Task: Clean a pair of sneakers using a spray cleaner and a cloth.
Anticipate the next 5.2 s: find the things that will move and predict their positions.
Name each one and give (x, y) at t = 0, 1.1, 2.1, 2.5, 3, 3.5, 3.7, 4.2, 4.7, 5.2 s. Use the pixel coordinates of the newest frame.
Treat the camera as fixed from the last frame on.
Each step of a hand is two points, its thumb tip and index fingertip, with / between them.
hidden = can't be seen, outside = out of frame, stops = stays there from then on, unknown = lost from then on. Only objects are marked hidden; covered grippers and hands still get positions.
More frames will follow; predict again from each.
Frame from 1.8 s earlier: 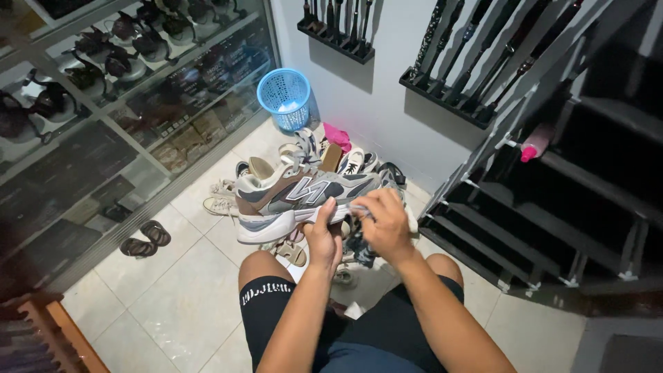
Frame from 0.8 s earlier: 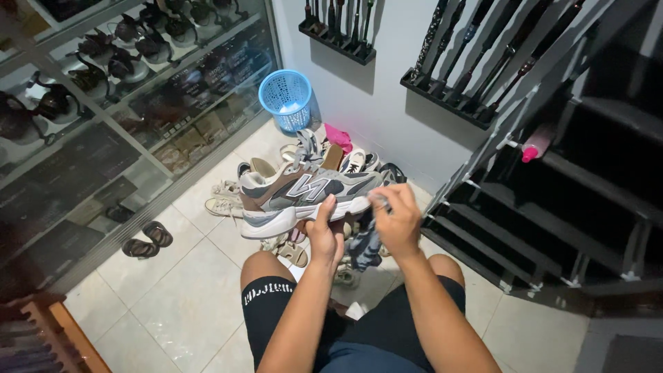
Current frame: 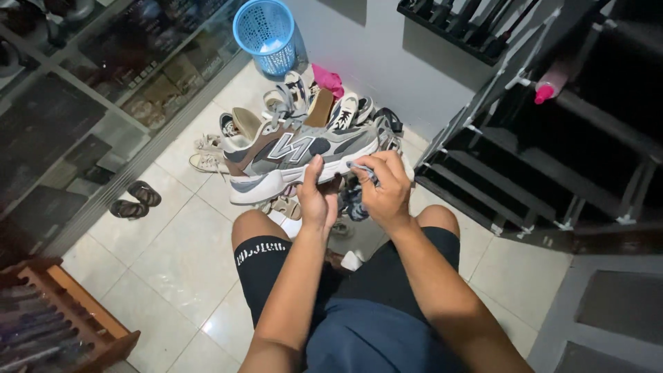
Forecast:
blue-gray patterned cloth: (357, 197) (357, 199) (365, 199) (363, 199) (363, 202) (358, 207) (352, 207) (352, 203) (379, 189) (370, 197)
left hand: (315, 163)/(318, 162) (324, 162)/(319, 151) (322, 163)/(321, 155) (326, 164)/(327, 157) (324, 164)/(324, 154) (319, 161)/(323, 152) (319, 165)/(326, 159) (316, 163)/(332, 164) (309, 162)/(328, 153) (326, 165)/(339, 155)
right hand: (355, 168)/(360, 161) (358, 167)/(362, 160) (372, 155)/(379, 151) (371, 156)/(378, 150) (374, 157)/(380, 151) (363, 163)/(369, 157) (349, 171)/(352, 164) (348, 168)/(350, 160) (379, 149)/(388, 143) (373, 159)/(375, 155)

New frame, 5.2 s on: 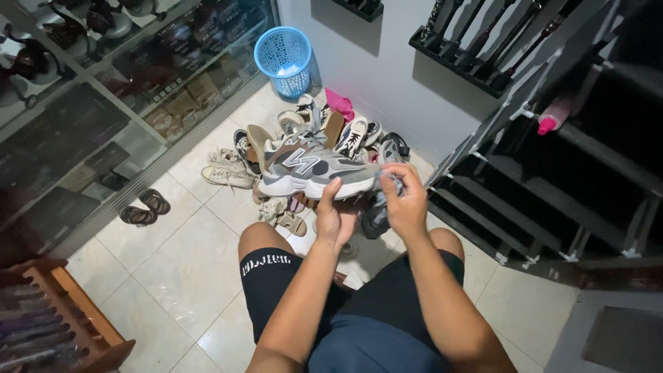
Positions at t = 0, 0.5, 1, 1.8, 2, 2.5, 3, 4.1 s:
blue-gray patterned cloth: (377, 212) (372, 218) (370, 219) (365, 219) (374, 212) (383, 203) (377, 215) (365, 217)
left hand: (336, 180)/(348, 171) (337, 188)/(351, 170) (331, 186)/(345, 169) (324, 186)/(343, 168) (328, 186)/(346, 168) (314, 183)/(341, 166) (320, 183)/(350, 168) (325, 184)/(344, 168)
right hand: (382, 176)/(384, 173) (379, 174)/(382, 170) (371, 176)/(374, 173) (362, 185)/(369, 180) (376, 171)/(377, 166) (411, 160)/(400, 156) (382, 181)/(386, 174) (359, 183)/(368, 179)

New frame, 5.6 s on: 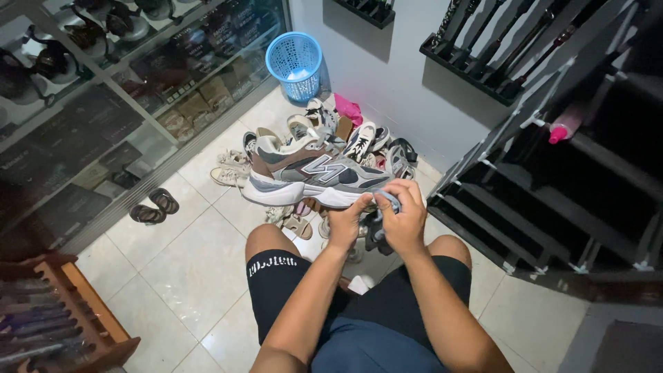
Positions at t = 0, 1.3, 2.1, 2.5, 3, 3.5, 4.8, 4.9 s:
gray and brown sneaker: (316, 176) (369, 189) (379, 167) (376, 164) (395, 159) (396, 162) (354, 157) (352, 156)
blue-gray patterned cloth: (379, 228) (407, 219) (404, 212) (414, 213) (464, 206) (488, 195) (357, 253) (356, 256)
spray bottle with pink cap: (565, 125) (565, 125) (565, 125) (565, 125) (565, 125) (556, 133) (385, 227) (383, 228)
left hand: (369, 197)/(363, 188) (349, 201)/(393, 192) (327, 186)/(340, 173) (327, 185)/(343, 170) (344, 171)/(361, 156) (344, 171)/(362, 155) (307, 190)/(321, 167) (305, 191)/(318, 167)
right hand: (377, 194)/(385, 191) (439, 171)/(407, 157) (434, 167)/(426, 155) (459, 171)/(445, 164) (499, 164)/(534, 166) (528, 151)/(556, 137) (367, 225)/(390, 196) (368, 222)/(391, 195)

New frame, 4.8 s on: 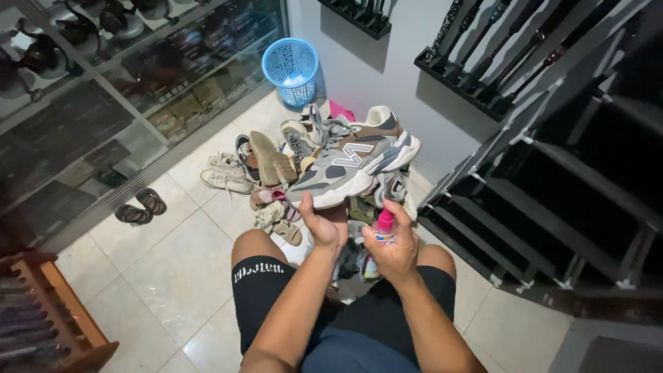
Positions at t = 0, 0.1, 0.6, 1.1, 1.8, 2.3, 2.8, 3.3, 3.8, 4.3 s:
blue-gray patterned cloth: (352, 259) (351, 262) (351, 256) (352, 249) (347, 267) (354, 264) (360, 260) (427, 230) (503, 208) (481, 222)
spray bottle with pink cap: (382, 234) (381, 235) (387, 233) (381, 235) (358, 237) (369, 234) (381, 228) (476, 182) (562, 158) (551, 148)
left hand: (304, 194)/(319, 171) (302, 195)/(315, 171) (292, 198)/(310, 171) (294, 199)/(313, 173) (302, 196)/(323, 174) (300, 194)/(317, 173) (294, 194)/(316, 172) (287, 193)/(308, 166) (296, 184)/(314, 159) (294, 186)/(312, 160)
right hand: (364, 231)/(388, 202) (364, 228)/(389, 202) (372, 224)/(402, 200) (366, 225)/(393, 201) (340, 234)/(358, 213) (348, 229)/(373, 208) (363, 220)/(390, 199) (490, 179)/(500, 169) (565, 164)/(589, 159) (537, 153)/(561, 142)

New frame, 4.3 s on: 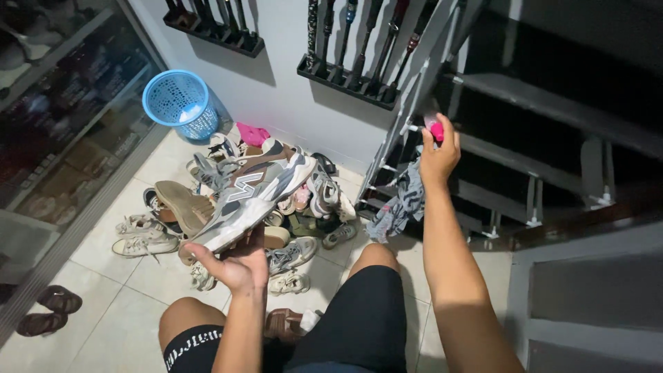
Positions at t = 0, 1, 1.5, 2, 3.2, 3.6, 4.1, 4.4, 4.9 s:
gray and brown sneaker: (251, 197) (241, 204) (238, 205) (253, 203) (256, 205) (259, 214) (261, 193) (271, 182) (260, 197)
blue-gray patterned cloth: (400, 207) (349, 223) (406, 183) (397, 209) (286, 250) (266, 265) (262, 276) (263, 258) (262, 263)
spray bottle with pink cap: (433, 123) (430, 115) (430, 116) (448, 131) stops
left hand: (186, 250)/(209, 207) (176, 264)/(197, 218) (171, 265)/(196, 219) (190, 257)/(207, 204) (208, 260)/(224, 227) (216, 264)/(230, 235) (217, 236)/(226, 210) (223, 224)/(237, 197) (205, 245)/(218, 214)
right hand: (425, 130)/(439, 115) (403, 168)/(410, 158) (421, 116)/(444, 107) (433, 140)/(449, 144) (301, 223)/(302, 214) (265, 243)/(264, 233) (258, 230)/(256, 223) (267, 219)/(267, 212) (269, 223)/(267, 217)

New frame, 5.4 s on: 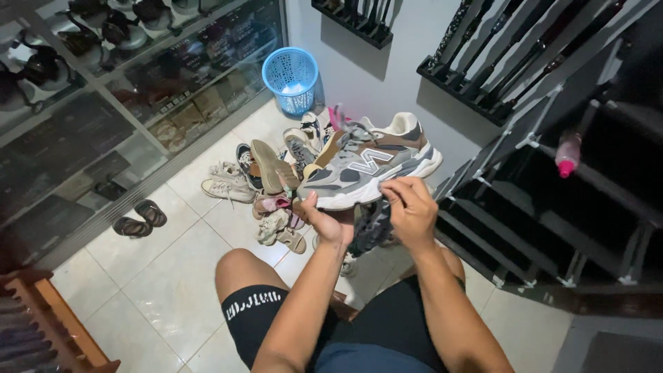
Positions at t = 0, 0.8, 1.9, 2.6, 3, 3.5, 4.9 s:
gray and brown sneaker: (369, 166) (380, 178) (381, 177) (384, 181) (383, 178) (380, 178) (387, 181)
blue-gray patterned cloth: (373, 228) (380, 260) (387, 241) (384, 254) (383, 250) (385, 254) (383, 267)
left hand: (311, 193)/(327, 172) (327, 211)/(343, 193) (335, 204)/(350, 189) stops
right hand: (385, 189)/(386, 184) (372, 219)/(368, 212) (387, 210)/(386, 204) (381, 221)/(377, 215) (386, 227)/(379, 220) (390, 226)/(382, 218) (374, 235)/(368, 227)

